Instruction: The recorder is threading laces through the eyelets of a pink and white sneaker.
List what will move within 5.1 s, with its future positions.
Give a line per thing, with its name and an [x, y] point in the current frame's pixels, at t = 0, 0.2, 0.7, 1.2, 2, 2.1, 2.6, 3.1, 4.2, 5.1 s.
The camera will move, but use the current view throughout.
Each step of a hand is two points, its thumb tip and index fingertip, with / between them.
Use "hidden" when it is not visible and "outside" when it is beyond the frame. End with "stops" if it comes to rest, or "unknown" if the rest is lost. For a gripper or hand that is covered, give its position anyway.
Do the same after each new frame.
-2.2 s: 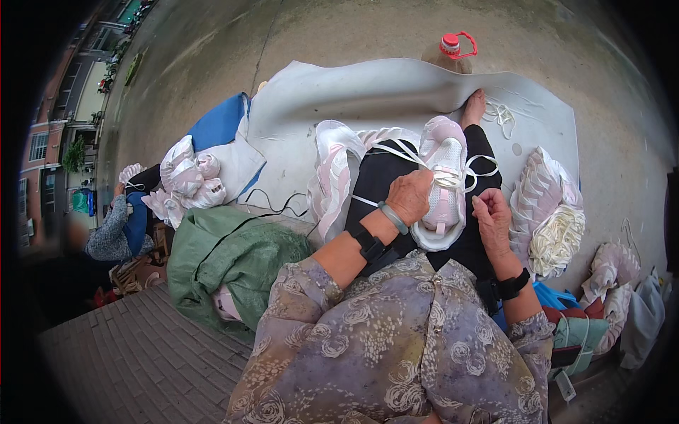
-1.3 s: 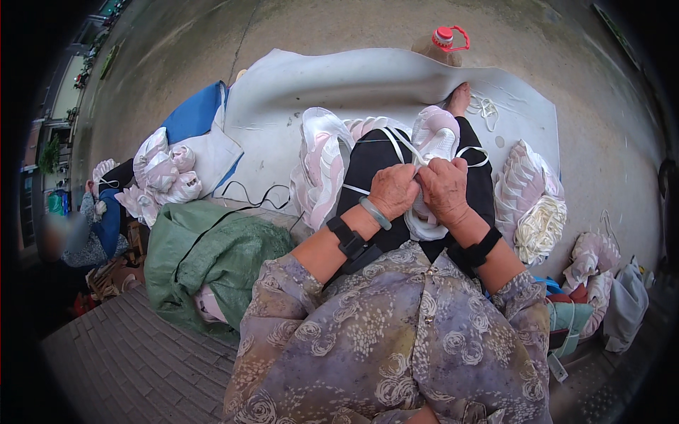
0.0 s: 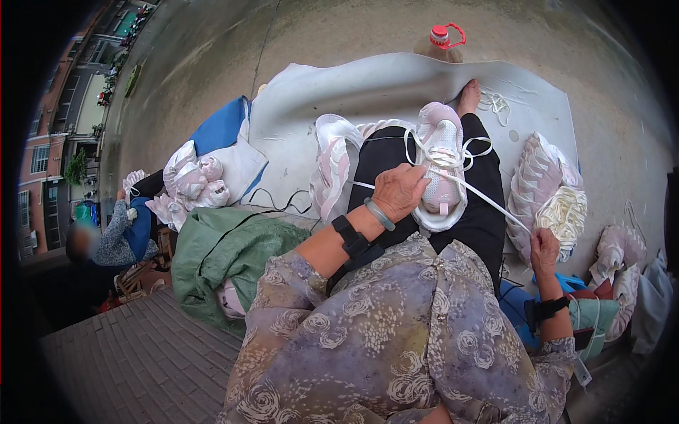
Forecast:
left hand: [424, 182]/[423, 170] [421, 157]/[425, 144] [419, 163]/[423, 159] [413, 158]/[414, 155] [412, 171]/[413, 159] [420, 173]/[421, 161] [437, 177]/[437, 171] [444, 180]/[442, 172] [395, 179]/[395, 166] [410, 201]/[399, 200]
right hand: [528, 234]/[531, 236] [517, 233]/[520, 228] [462, 197]/[462, 175] [455, 190]/[459, 188] [506, 224]/[514, 214] [478, 206]/[492, 185] [448, 192]/[455, 168] [454, 190]/[451, 168] [453, 171]/[458, 159] [437, 174]/[428, 163]

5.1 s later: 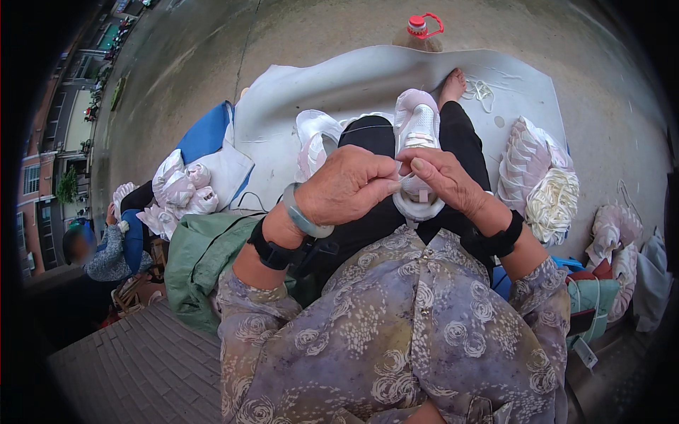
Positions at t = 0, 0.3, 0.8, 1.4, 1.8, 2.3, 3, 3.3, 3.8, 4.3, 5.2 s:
white shoelace: [416, 146] [440, 156] [427, 149] [428, 148] [417, 151] [419, 147] [420, 149] [419, 146] [426, 144] [426, 144] [429, 157]
left hand: [393, 187]/[383, 187] [426, 166]/[428, 161] [474, 179]/[479, 175] [182, 62]/[184, 57] [154, 111]/[152, 107] [364, 131]/[369, 130] [406, 168]/[405, 162] [409, 169]/[407, 163] [420, 167]/[418, 159] [416, 163]/[417, 156] [411, 169]/[413, 160]
right hand: [421, 158]/[411, 149] [565, 97]/[548, 74] [612, 146]/[605, 124] [621, 198]/[618, 183] [604, 182]/[601, 172] [524, 142]/[517, 139] [443, 160]/[441, 152] [430, 180]/[426, 166] [434, 166]/[435, 164] [432, 165]/[432, 165] [503, 203]/[505, 196]

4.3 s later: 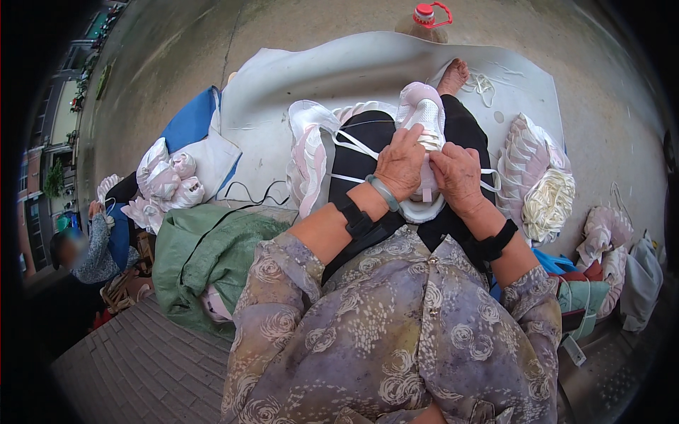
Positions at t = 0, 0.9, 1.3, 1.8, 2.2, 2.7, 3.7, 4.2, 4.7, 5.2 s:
left hand: [418, 161]/[419, 154] [413, 168]/[415, 159] [398, 162]/[394, 155] [404, 170]/[398, 158] [403, 171]/[404, 155] [403, 166]/[409, 152] [402, 137]/[408, 118] [410, 151]/[425, 141] [411, 157]/[425, 146] [416, 152]/[425, 145]
right hand: [435, 164]/[435, 164] [503, 205]/[506, 198] [469, 185]/[470, 183] [511, 179]/[506, 171] [470, 122]/[466, 115] [469, 159]/[462, 156] [456, 178]/[454, 184] [460, 166]/[460, 180] [464, 171]/[467, 179] [451, 179]/[454, 186]

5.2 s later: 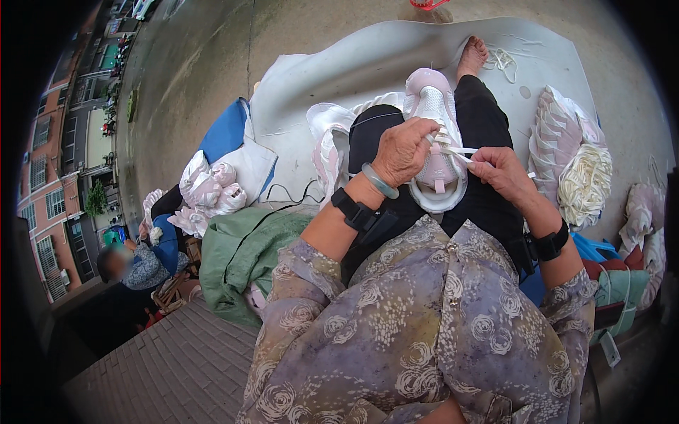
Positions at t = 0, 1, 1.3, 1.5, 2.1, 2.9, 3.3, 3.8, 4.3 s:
left hand: [428, 142]/[436, 134] [421, 153]/[415, 151] [418, 151]/[410, 143] [423, 162]/[414, 156] [420, 163]/[427, 149] [425, 162]/[433, 152] [425, 159]/[431, 145] [429, 154]/[432, 143] [430, 152]/[428, 144]
right hand: [470, 165]/[475, 173] [498, 145]/[500, 143] [533, 165]/[534, 162] [553, 122]/[551, 110] [453, 162]/[451, 157] [457, 157]/[459, 149] [450, 155]/[449, 147] [451, 150]/[447, 142] [448, 150]/[444, 141]

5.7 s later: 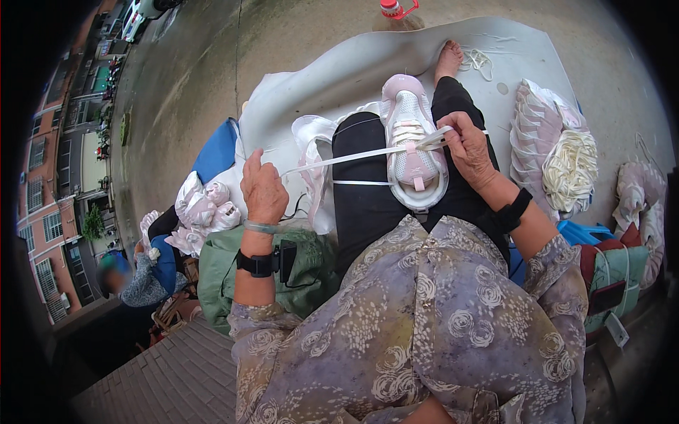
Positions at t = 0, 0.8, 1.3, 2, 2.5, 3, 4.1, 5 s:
left hand: [278, 176]/[277, 173] [301, 177]/[300, 174] [281, 193]/[280, 187] [312, 182]/[316, 192] [391, 152]/[393, 162] [296, 121]/[302, 120] [392, 150]/[394, 154] [405, 157]/[394, 149]
right hand: [447, 130]/[446, 125] [454, 156]/[456, 150] [550, 165]/[549, 155] [538, 136]/[535, 150] [449, 137]/[447, 140] [450, 139]/[449, 137] [438, 162]/[451, 156] [441, 163]/[447, 155]

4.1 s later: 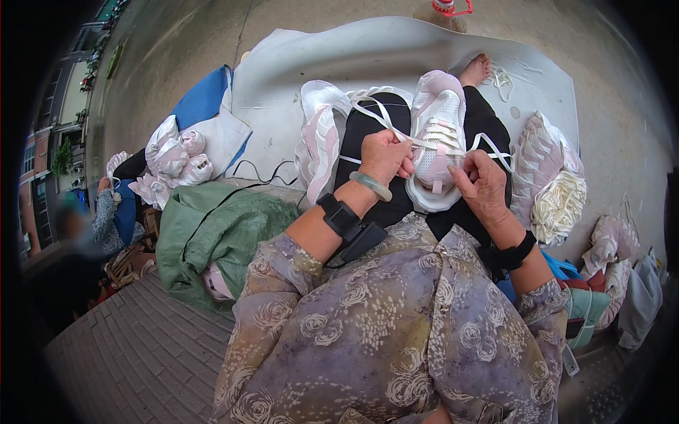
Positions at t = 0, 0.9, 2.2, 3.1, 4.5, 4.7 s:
left hand: [411, 142]/[411, 147] [424, 153]/[415, 143] [418, 145]/[408, 134] [418, 114]/[415, 133] [264, 162]/[261, 161] [364, 161]/[371, 138]
right hand: [455, 169]/[469, 166] [457, 170]/[466, 164] [516, 219]/[518, 216] [468, 191]/[473, 179] [452, 176]/[463, 153] [454, 182]/[463, 161]

